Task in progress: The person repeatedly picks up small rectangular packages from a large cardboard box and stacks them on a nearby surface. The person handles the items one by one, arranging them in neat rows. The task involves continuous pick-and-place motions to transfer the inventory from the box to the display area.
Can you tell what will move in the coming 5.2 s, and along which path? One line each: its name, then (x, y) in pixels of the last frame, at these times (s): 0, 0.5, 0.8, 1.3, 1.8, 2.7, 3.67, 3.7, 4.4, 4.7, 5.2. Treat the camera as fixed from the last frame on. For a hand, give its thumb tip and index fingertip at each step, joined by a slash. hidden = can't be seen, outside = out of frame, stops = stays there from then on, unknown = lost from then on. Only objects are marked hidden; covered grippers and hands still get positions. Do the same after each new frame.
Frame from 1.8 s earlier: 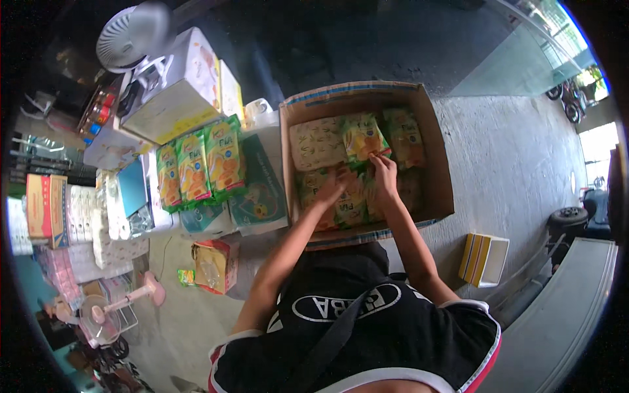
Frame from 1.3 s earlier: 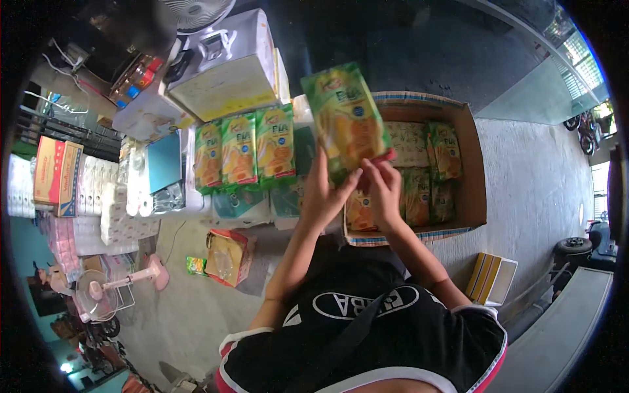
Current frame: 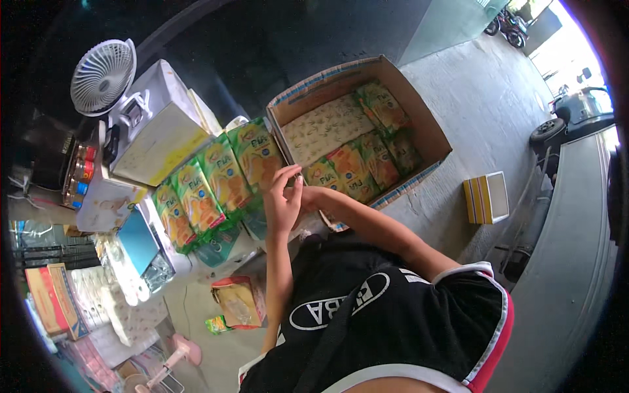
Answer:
green and yellow pia cake pack: (382, 107) (380, 109) (376, 109) (365, 123) (321, 167) (240, 235) (228, 240) (227, 241) (230, 238) (227, 244) (222, 249)
left hand: (299, 178)/(300, 170) (378, 162)/(378, 162) (389, 161)/(386, 162) (365, 150)/(352, 157) (289, 199)/(276, 197) (210, 264)/(203, 267) (214, 271)/(225, 269) (212, 271)/(224, 269) (218, 257)/(231, 251) (272, 256)/(273, 253) (248, 256)/(250, 255)
right hand: (279, 209)/(276, 210) (389, 124)/(393, 118) (384, 130)/(389, 119) (375, 129)/(373, 134) (332, 207)/(338, 215) (235, 266)/(238, 268) (219, 275)/(223, 280) (218, 277)/(224, 280) (256, 261)/(223, 251) (249, 248)/(224, 250) (269, 230)/(258, 226)

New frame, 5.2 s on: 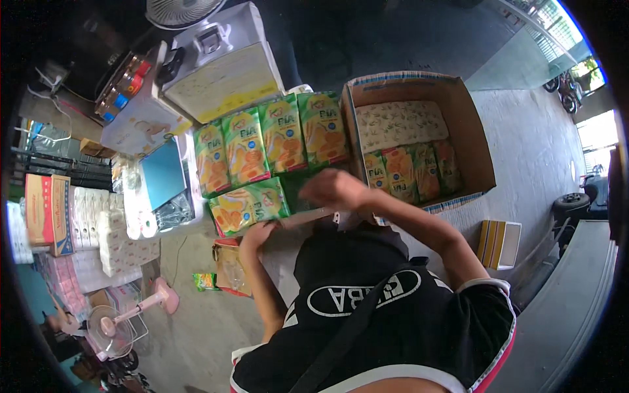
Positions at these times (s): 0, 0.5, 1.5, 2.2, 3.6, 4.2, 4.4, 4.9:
green and yellow pia cake pack: (375, 173) (375, 173) (375, 173) (381, 180) (312, 184) (315, 178) (324, 179) (321, 179)
left hand: (273, 223)/(274, 223) (289, 235)/(283, 235) (320, 277)/(305, 275) (341, 230)/(336, 223) (269, 190)/(258, 178) (99, 85)/(98, 85) (124, 72)/(121, 72) (104, 75)/(98, 71)
right hand: (316, 203)/(307, 195) (396, 160)/(388, 158) (374, 163)/(377, 154) (392, 157)/(389, 154) (364, 176)/(367, 175) (351, 175)/(359, 176) (359, 178)/(366, 182) (350, 182)/(356, 178)

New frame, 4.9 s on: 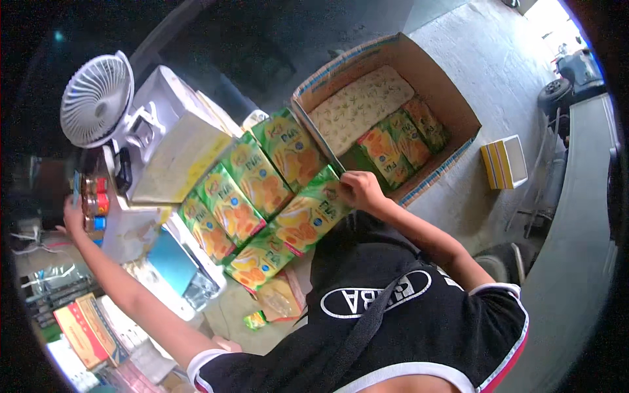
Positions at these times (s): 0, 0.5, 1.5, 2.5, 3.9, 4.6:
green and yellow pia cake pack: (384, 156) (384, 156) (384, 156) (384, 156) (397, 139) (334, 214)
left hand: (77, 196)/(69, 194) (325, 236)/(289, 206) (295, 231)/(271, 218) (248, 244)/(225, 245) (418, 196)/(384, 175) (363, 234)/(355, 232)
right hand: (343, 192)/(346, 187) (344, 186)/(353, 182) (330, 209)/(305, 196) (324, 238)/(310, 227) (396, 144)/(414, 154) (343, 236)/(367, 228)

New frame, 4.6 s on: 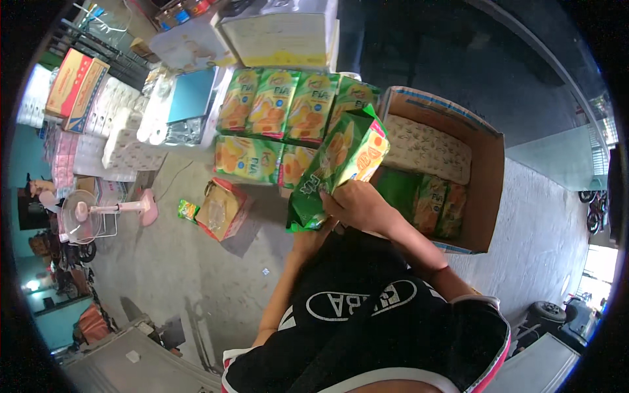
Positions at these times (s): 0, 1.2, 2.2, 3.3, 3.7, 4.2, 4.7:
green and yellow pia cake pack: (337, 169) (224, 131) stops
green and yellow pia cake pack: (429, 203) (429, 203) (429, 203) (415, 201) (414, 201) (429, 170) (405, 159)
left hand: (335, 217)/(331, 209) (221, 167)/(236, 161) (311, 208)/(311, 214) (406, 222)/(399, 210) (403, 217)/(393, 213) (418, 175)/(417, 171) (395, 172)/(383, 174)
right hand: (324, 195)/(344, 211) (230, 169)/(244, 126) (417, 188)/(432, 194) (425, 203)/(426, 203) (427, 197)/(428, 197) (450, 164)/(444, 166) (416, 161)/(414, 165)

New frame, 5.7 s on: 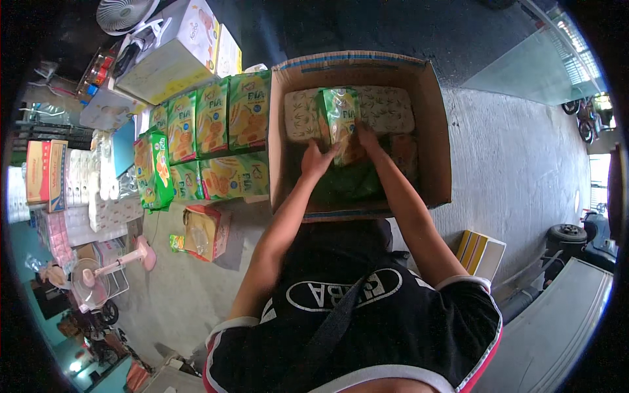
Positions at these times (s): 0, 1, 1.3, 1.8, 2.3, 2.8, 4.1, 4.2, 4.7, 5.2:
green and yellow pia cake pack: (341, 125) (320, 125) (267, 166) (183, 161) (185, 157) (180, 157) (175, 162) stops
green and yellow pia cake pack: (404, 157) (404, 157) (404, 157) (404, 157) (404, 157) (404, 157) (398, 160) (400, 163) (346, 159) (211, 177)
left hand: (338, 145)/(316, 142) (300, 172)/(286, 149) (257, 211)/(241, 189) (158, 188)/(163, 177) (171, 175)/(155, 161) (167, 173)/(154, 159) (351, 182)/(347, 178) (354, 184)/(350, 180) (298, 163)/(301, 156) (201, 203)/(214, 188)
right hand: (353, 118)/(355, 124) (350, 134)/(354, 90) (289, 178)/(284, 126) (199, 149)/(230, 121) (199, 171)/(209, 149) (192, 180)/(198, 147) (382, 155)/(392, 139) (384, 159)/(393, 140) (358, 164)/(362, 158) (268, 163)/(258, 160)

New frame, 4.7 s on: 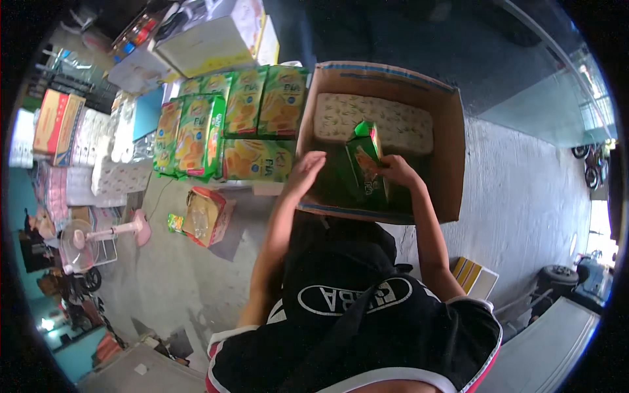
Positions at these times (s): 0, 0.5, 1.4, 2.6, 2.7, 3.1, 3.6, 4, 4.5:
green and yellow pia cake pack: (200, 136) (200, 136) (200, 136) (200, 136) (200, 136) (209, 127) (207, 134) (209, 134) (214, 135)
green and yellow pia cake pack: (367, 162) (261, 150) (257, 153) (255, 132) (257, 128) (254, 129) stops
left hand: (322, 158)/(325, 153) (221, 180)/(235, 169) (231, 199)/(248, 194) (198, 177)/(209, 183) (197, 173)/(209, 178) (206, 166)/(232, 164) (205, 175)/(211, 184) (207, 178)/(213, 183) (179, 184)/(187, 182)
right hand: (376, 170)/(380, 165) (297, 151)/(288, 146) (263, 141)/(275, 142) (268, 124)/(276, 125) (271, 123)/(278, 125) (270, 124)/(275, 127) (261, 128)/(268, 129) (260, 130)/(265, 135) (263, 130)/(268, 135)

